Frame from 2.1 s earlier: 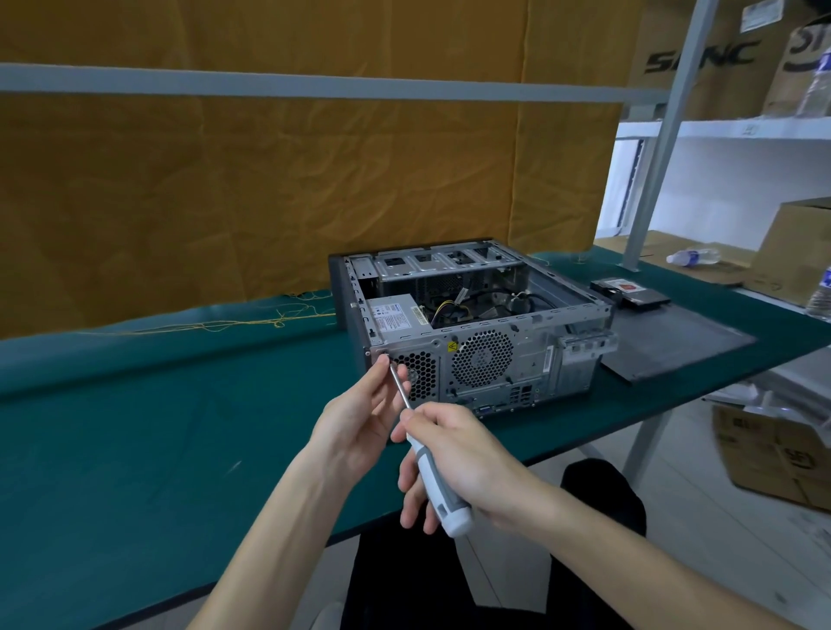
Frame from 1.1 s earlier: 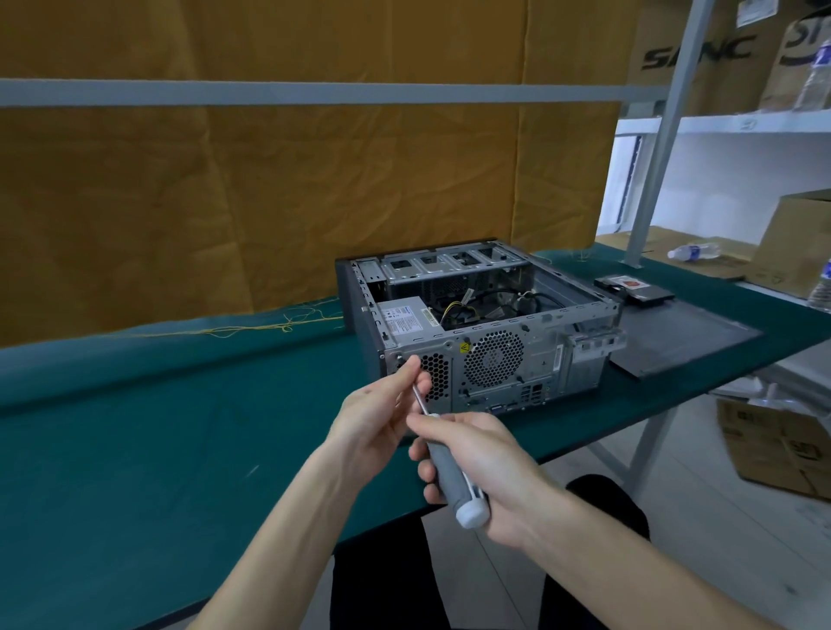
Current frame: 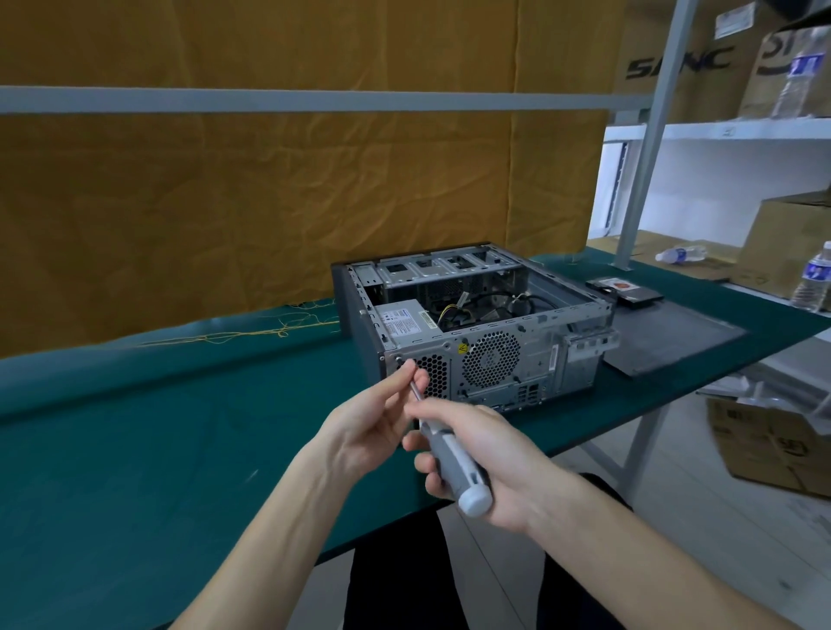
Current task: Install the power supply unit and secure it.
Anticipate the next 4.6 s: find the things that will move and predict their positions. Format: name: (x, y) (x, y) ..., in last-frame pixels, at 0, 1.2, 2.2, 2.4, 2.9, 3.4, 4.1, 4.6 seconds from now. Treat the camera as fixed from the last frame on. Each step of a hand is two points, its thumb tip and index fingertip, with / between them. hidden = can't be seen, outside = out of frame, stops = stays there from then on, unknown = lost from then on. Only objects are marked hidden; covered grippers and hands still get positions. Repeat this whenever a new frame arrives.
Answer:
grey and white screwdriver: (443, 448) (442, 435) (447, 433) (446, 440) (454, 467) (448, 524) (434, 513) (433, 513)
small screw: hidden (401, 364) (399, 360) (400, 360) (400, 375) (400, 437) (403, 439) hidden
left hand: (423, 366)/(427, 376) (411, 365)/(426, 376) (404, 363)/(426, 365) (412, 359)/(427, 364) (413, 376)/(423, 369) (404, 440)/(414, 444) (402, 445)/(419, 448) (409, 441)/(427, 449)
right hand: (397, 408)/(402, 425) (407, 393)/(404, 416) (417, 398)/(412, 412) (415, 404)/(418, 422) (422, 430)/(416, 441) (422, 490)/(420, 500) (411, 479)/(410, 487) (409, 477)/(405, 496)

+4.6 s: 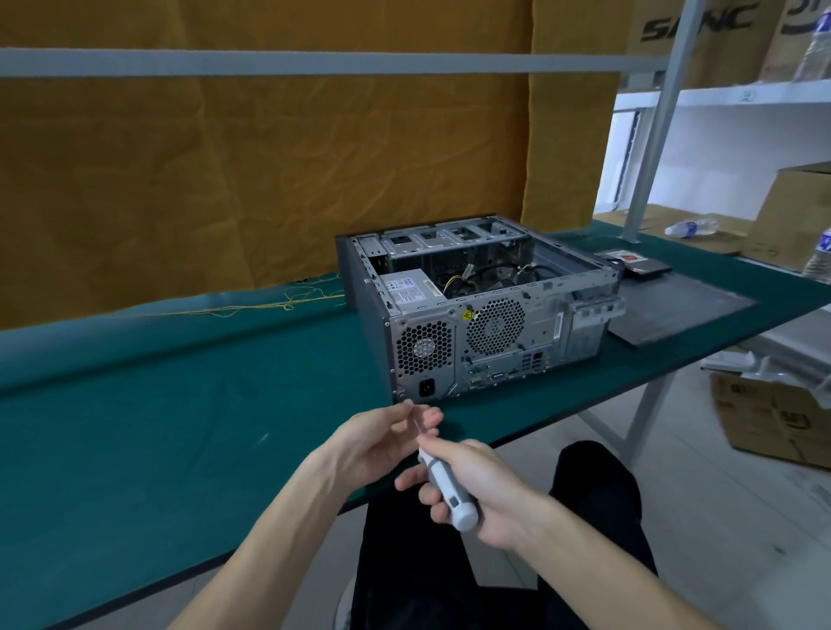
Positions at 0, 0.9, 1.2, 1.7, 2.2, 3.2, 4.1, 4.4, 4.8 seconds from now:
left hand: (414, 406)/(432, 413) (413, 407)/(433, 417) (418, 403)/(431, 425) (395, 402)/(381, 366) (394, 406)/(384, 371) (394, 408)/(385, 371) (393, 410)/(385, 371) (389, 412)/(385, 372) (388, 418)/(393, 382)
right hand: (414, 438)/(411, 456) (412, 433)/(407, 460) (429, 455)/(439, 474) (420, 438)/(413, 469) (414, 458)/(417, 488) (418, 432)/(421, 468) (411, 440)/(417, 463) (417, 468)/(435, 480) (405, 459)/(419, 481)

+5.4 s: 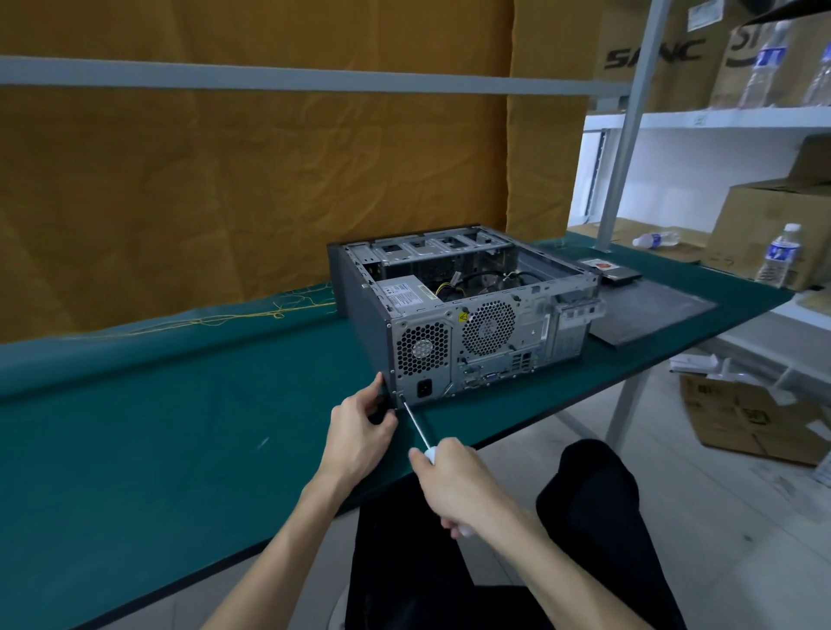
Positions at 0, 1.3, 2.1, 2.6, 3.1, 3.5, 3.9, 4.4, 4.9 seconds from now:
grey and white screwdriver: (432, 459) (427, 464) (539, 308) (533, 290) (605, 264) (584, 287) (585, 285) (609, 221) (582, 239)
open computer case: (464, 307) (464, 307) (462, 305) (455, 295) stops
small screw: hidden hidden hidden hidden hidden hidden hidden (578, 215) (551, 230)
left hand: (388, 413)/(381, 373) (385, 414)/(388, 377) (420, 307)/(404, 305) (429, 296)/(412, 293) (539, 250)/(538, 240) (543, 241)/(541, 244) (544, 241)/(542, 241) (561, 208)/(565, 201) (546, 228)/(557, 224)
right hand: (415, 442)/(433, 474) (400, 437)/(412, 453) (504, 292)/(527, 311) (498, 280)/(517, 298) (586, 261)/(593, 267) (574, 295)/(571, 293) (570, 294)/(573, 293) (585, 215)/(582, 213) (550, 231)/(554, 230)

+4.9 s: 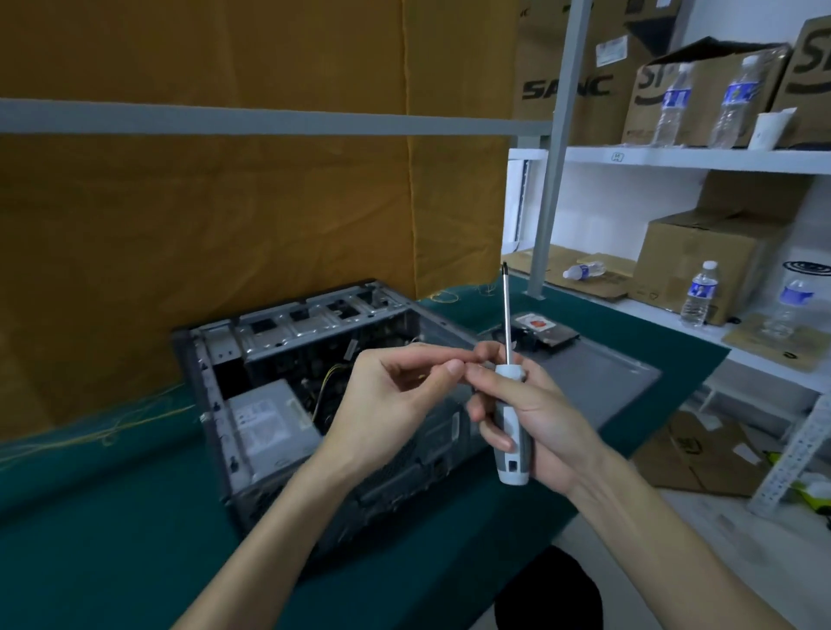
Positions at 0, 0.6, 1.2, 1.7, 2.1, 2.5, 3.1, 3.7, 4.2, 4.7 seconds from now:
grey and white screwdriver: (510, 379) outside outside (324, 618) outside outside outside outside (303, 610) (305, 627)
small screw: (465, 365) (318, 490) (282, 488) (280, 477) (285, 489) (277, 485) (266, 508) (261, 504) (257, 500) (259, 509)
left hand: (458, 364)/(473, 356) (288, 505)/(311, 493) (263, 516)/(290, 508) (260, 502)/(286, 501) (271, 518)/(299, 508) (279, 522)/(310, 514) (291, 514)/(304, 534) (253, 511)/(255, 566) (242, 501)/(257, 464) (243, 508)/(257, 468)
right hand: (463, 372)/(471, 358) (365, 607)/(378, 615) outside (283, 612)/(297, 607) (273, 613)/(282, 618) outside outside (294, 626)/outside (285, 606)/(312, 621) (291, 612)/outside

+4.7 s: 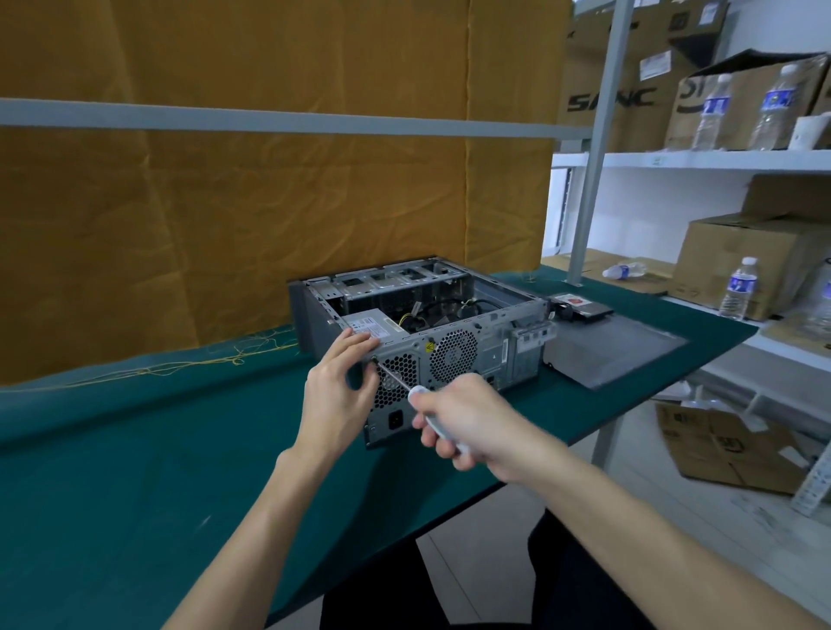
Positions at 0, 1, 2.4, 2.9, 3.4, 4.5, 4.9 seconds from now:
grey and white screwdriver: (423, 401) (407, 402) (416, 482) (410, 485) (411, 482) (411, 483) (584, 376)
left hand: (367, 366)/(377, 342) (368, 366)/(380, 343) (384, 443)/(344, 373) (383, 444)/(342, 373) (381, 442)/(341, 373) (378, 445)/(345, 377) (456, 313)/(461, 310)
right hand: (415, 394)/(420, 423) (403, 420)/(420, 414) (399, 476)/(415, 486) (397, 480)/(410, 489) (399, 478)/(411, 486) (387, 481)/(399, 490) (562, 374)/(568, 384)

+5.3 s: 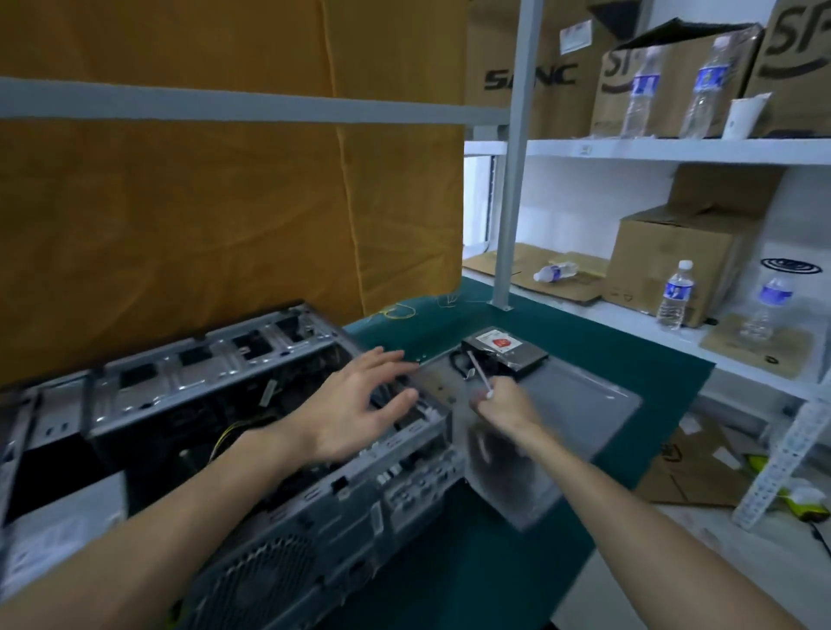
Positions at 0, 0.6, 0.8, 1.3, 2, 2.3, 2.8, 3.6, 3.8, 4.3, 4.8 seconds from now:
grey and white screwdriver: (491, 395) (450, 377) (454, 375) (473, 380) (499, 357) (486, 376) outside outside outside outside outside
small screw: hidden hidden hidden hidden (465, 339) (444, 367) (370, 501) outside outside outside outside
left hand: (417, 388)/(418, 362) (416, 386)/(423, 371) (417, 385)/(424, 372) (417, 385)/(421, 371) (417, 383)/(420, 359) (440, 377)/(455, 360) outside outside outside outside outside
right hand: (483, 400)/(482, 404) (438, 385)/(441, 388) (445, 382)/(453, 387) (474, 389)/(465, 392) (468, 341)/(466, 346) (441, 373)/(447, 361) outside outside outside outside outside

